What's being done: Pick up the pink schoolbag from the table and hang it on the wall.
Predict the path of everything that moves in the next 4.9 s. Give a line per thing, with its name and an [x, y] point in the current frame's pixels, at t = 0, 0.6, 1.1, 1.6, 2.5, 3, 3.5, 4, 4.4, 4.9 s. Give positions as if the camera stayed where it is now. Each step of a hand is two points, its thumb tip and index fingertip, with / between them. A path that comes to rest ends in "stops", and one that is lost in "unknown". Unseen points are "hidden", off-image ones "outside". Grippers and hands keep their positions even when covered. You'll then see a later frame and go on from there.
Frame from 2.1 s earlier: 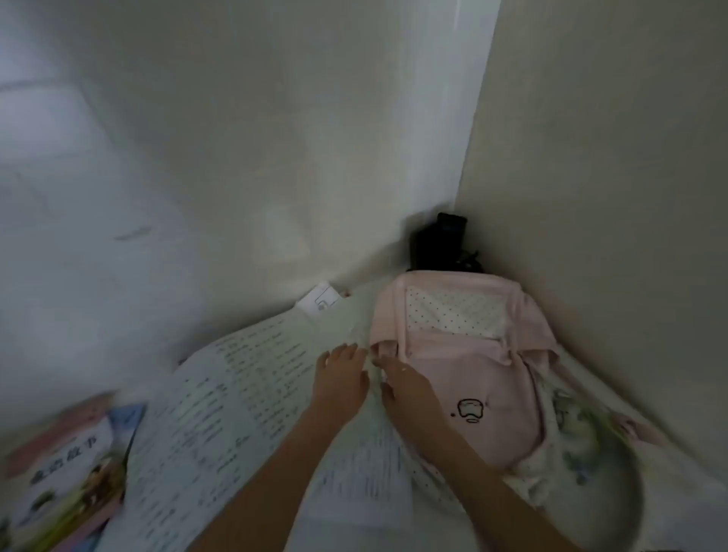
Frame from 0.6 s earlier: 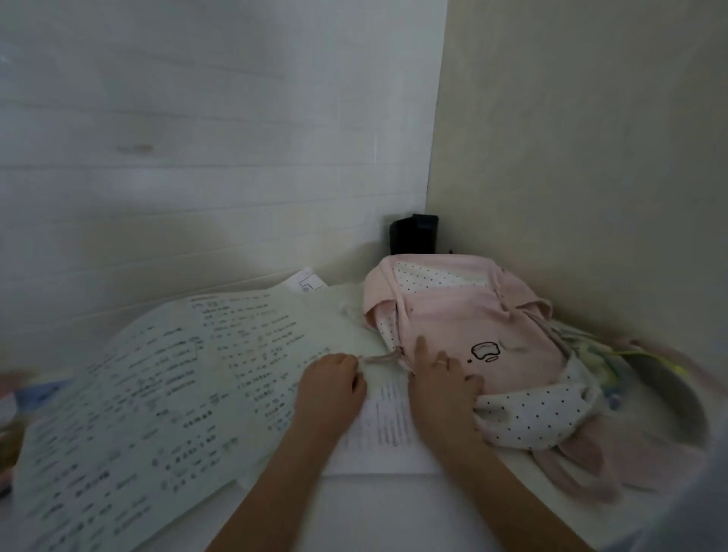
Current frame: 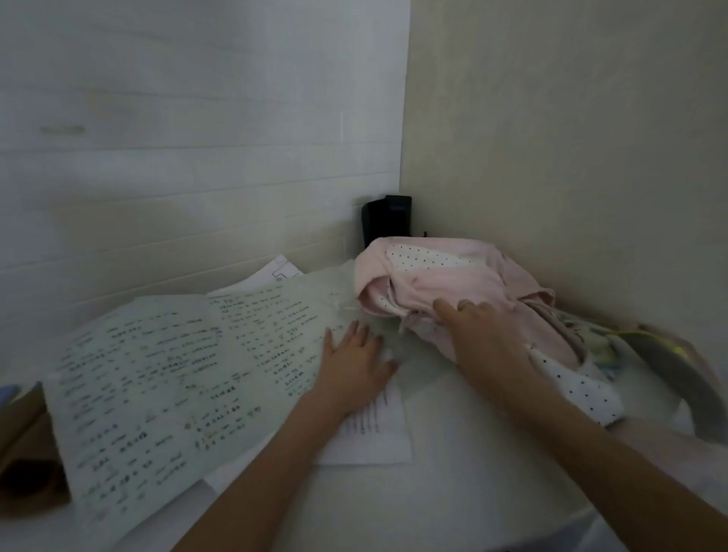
pink polka-dot schoolbag: [478, 319] [426, 348] [406, 383] [406, 372] [412, 381] [434, 391] [602, 234] [617, 233] [621, 236] [540, 241]
green sheet with handwritten lines: [199, 381] [199, 381] [199, 381] [199, 381] [199, 381] [199, 381] [199, 381] [199, 381] [199, 381] [229, 363]
left hand: [397, 354]/[382, 333] [360, 314]/[359, 303] [449, 293]/[436, 279] [396, 304]/[403, 299] [348, 325]/[307, 317] [367, 359]/[334, 323] [548, 316]/[547, 313] [564, 328]/[573, 320] [614, 343]/[580, 310] [409, 354]/[388, 308]
right hand: [444, 323]/[437, 305] [439, 298]/[427, 287] [439, 300]/[443, 288] [428, 325]/[424, 321] [458, 349]/[508, 300] [452, 367]/[520, 315] [528, 199]/[514, 171] [562, 264]/[538, 240] [579, 272]/[584, 250] [401, 326]/[394, 295]

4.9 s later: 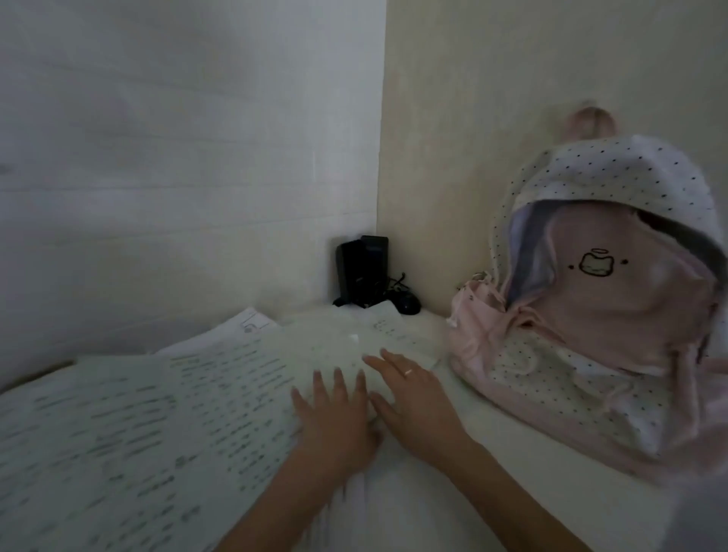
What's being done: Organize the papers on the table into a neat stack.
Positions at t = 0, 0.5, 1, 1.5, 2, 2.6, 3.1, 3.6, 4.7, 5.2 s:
green sheet with handwritten lines: [171, 432] [133, 432] [161, 407] [288, 360] [337, 391] [280, 403] [271, 404] [269, 386] [253, 514] hidden
blank green sheet: hidden hidden hidden [138, 406] [138, 406] [138, 406] [328, 412] [357, 383] [283, 419] [260, 429]
left hand: [382, 418]/[360, 363] [325, 443]/[319, 427] [330, 393]/[327, 404] [291, 399]/[239, 371] [292, 396]/[282, 426] [268, 371]/[275, 379] [228, 400]/[219, 386] [217, 403]/[212, 356] [261, 374]/[281, 386] [217, 409]/[171, 365]
right hand: [372, 387]/[365, 351] [340, 382]/[367, 365] [359, 351]/[388, 350] [413, 339]/[417, 369] [399, 384]/[434, 363] [360, 399]/[354, 370] [392, 418]/[435, 369] [459, 354]/[441, 356] [364, 374]/[380, 367] [380, 372]/[390, 366]

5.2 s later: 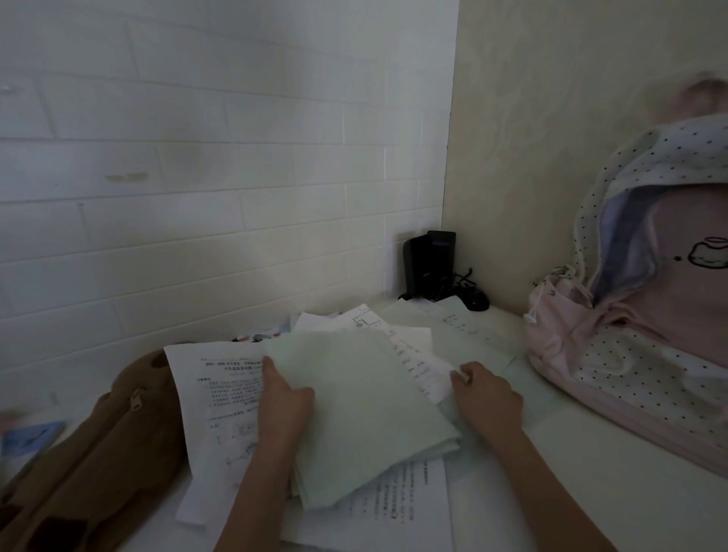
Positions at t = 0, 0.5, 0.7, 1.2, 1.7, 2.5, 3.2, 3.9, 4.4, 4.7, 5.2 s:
blank green sheet: [358, 410] [361, 409] [350, 402] [354, 413] [353, 408] [354, 407] [363, 411] [384, 463] stops
white printed worksheet: [222, 410] [224, 404] [220, 406] [415, 344] [438, 357] [473, 318] [464, 310] [363, 378] [363, 373] [344, 367] [351, 376]
white printed test paper: [398, 506] [398, 506] [398, 506] [398, 506] [398, 506] [398, 506] [398, 506] [463, 422] [456, 380] [432, 336] [439, 344]
left hand: [305, 393]/[263, 350] [310, 393]/[274, 349] [301, 390]/[263, 348] [301, 394]/[272, 346] [301, 392]/[283, 345] [300, 392]/[271, 344] [307, 389]/[273, 335] [316, 399]/[292, 340] [314, 392]/[306, 345] [303, 391]/[317, 357] [312, 395]/[323, 361]
right hand: [455, 367]/[463, 361] [417, 379]/[427, 369] [409, 381]/[435, 358] [431, 380]/[471, 345] [478, 344]/[499, 339] [501, 322]/[496, 335] [529, 339]/[517, 337] [464, 369]/[499, 357] [506, 351]/[508, 349] [492, 363]/[478, 335] [495, 355]/[497, 343]

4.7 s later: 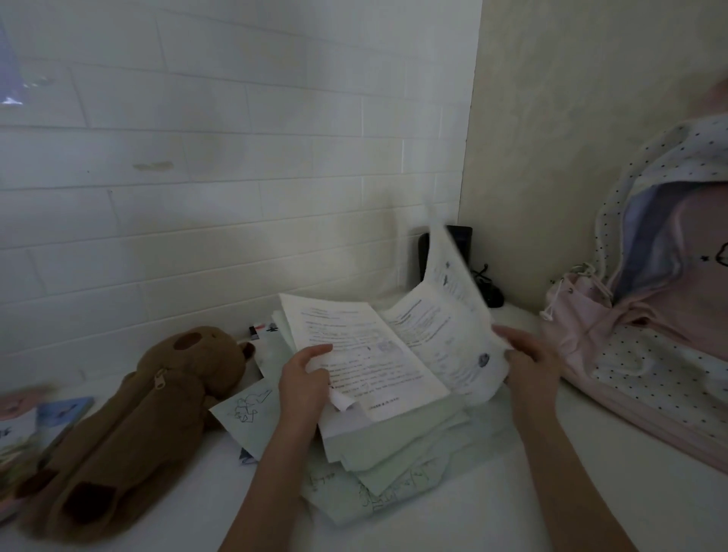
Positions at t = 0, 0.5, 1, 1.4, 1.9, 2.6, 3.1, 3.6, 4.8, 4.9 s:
white printed test paper: [449, 324] [456, 335] [374, 382] [370, 389] [371, 389] [346, 404] [372, 385] [365, 455] hidden hidden
plain green sheet: hidden hidden [449, 345] [449, 345] [439, 330] [429, 372] [502, 275] [373, 357] [305, 378] [310, 397]
green sheet with handwritten notes: hidden hidden hidden hidden hidden [446, 355] [446, 355] [446, 355] [446, 355] [423, 372]
left hand: [318, 378]/[331, 345] [326, 383]/[338, 350] [343, 341]/[344, 352] [328, 388]/[325, 360] [328, 385]/[323, 354] [326, 386]/[317, 344] [329, 377]/[318, 328] [357, 350]/[330, 349] [274, 378]/[259, 361] [277, 395]/[268, 375]
right hand: [506, 358]/[493, 329] [510, 350]/[511, 338] [423, 379]/[416, 372] [464, 375]/[492, 358] [459, 362]/[465, 377] [476, 375]/[490, 371] [550, 325]/[544, 324] [423, 387]/[429, 387] [441, 475]/[434, 394] [442, 431]/[427, 390]

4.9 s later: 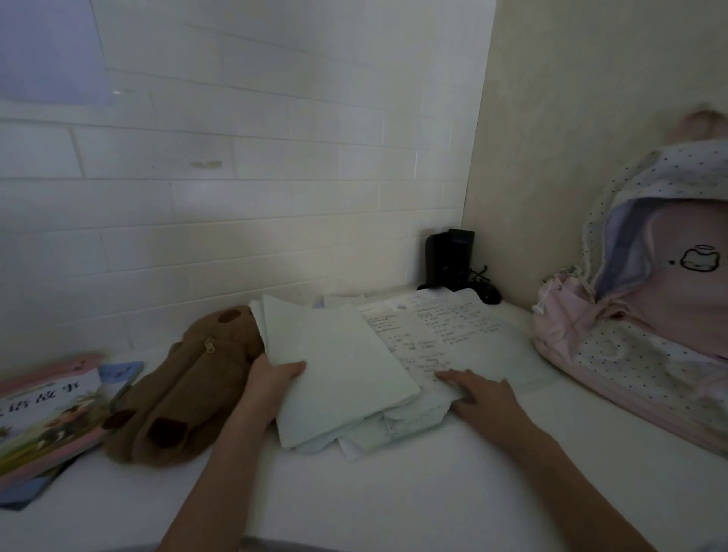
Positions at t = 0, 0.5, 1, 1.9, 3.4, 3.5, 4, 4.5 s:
plain green sheet: [336, 366] [334, 367] [288, 330] hidden hidden hidden hidden hidden
green sheet with handwritten notes: [438, 339] [470, 310] [368, 364] [337, 370] [331, 359] [332, 358] [333, 361] [326, 373]
white printed exam sheet: hidden [450, 324] [450, 324] [450, 324] [417, 332] [421, 330] [436, 300] [400, 333]
left hand: [306, 364]/[296, 349] [305, 362]/[294, 344] [318, 356]/[303, 334] [310, 346]/[306, 344] [288, 357]/[278, 336] stops
right hand: [446, 400]/[434, 365] [508, 347]/[497, 357] [390, 408]/[397, 363] [369, 356]/[378, 335] [462, 338]/[457, 332] [462, 334]/[455, 329] [477, 319]/[475, 304] [476, 317]/[464, 320]

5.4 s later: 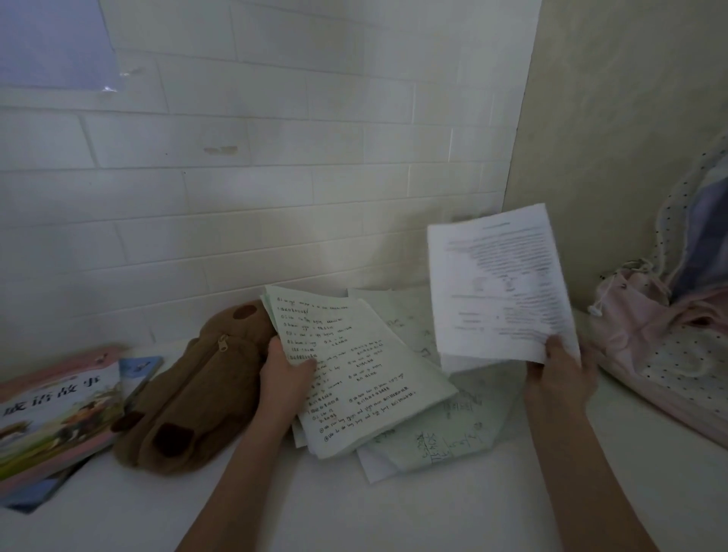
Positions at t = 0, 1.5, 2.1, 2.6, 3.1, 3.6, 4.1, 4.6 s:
white printed exam sheet: [500, 290] [392, 309] [355, 346] [363, 347] [373, 390] [366, 403] [370, 401] [376, 399]
green sheet with large characters and circles: [409, 324] [409, 324] [473, 333] [526, 296] [396, 335] [389, 347] [387, 345] [421, 264]
left hand: [311, 359]/[296, 333] [368, 330]/[358, 315] [329, 355]/[315, 339] [339, 347]/[330, 306] [348, 325]/[352, 330] [356, 353]/[354, 331] [347, 360]/[351, 327] [340, 353]/[342, 331]
right hand: [545, 337]/[563, 328] [426, 318]/[425, 299] [474, 383]/[454, 366] [581, 338]/[579, 327] [419, 365]/[468, 300] [410, 361]/[421, 322] [408, 333]/[413, 314] [487, 283]/[477, 308]

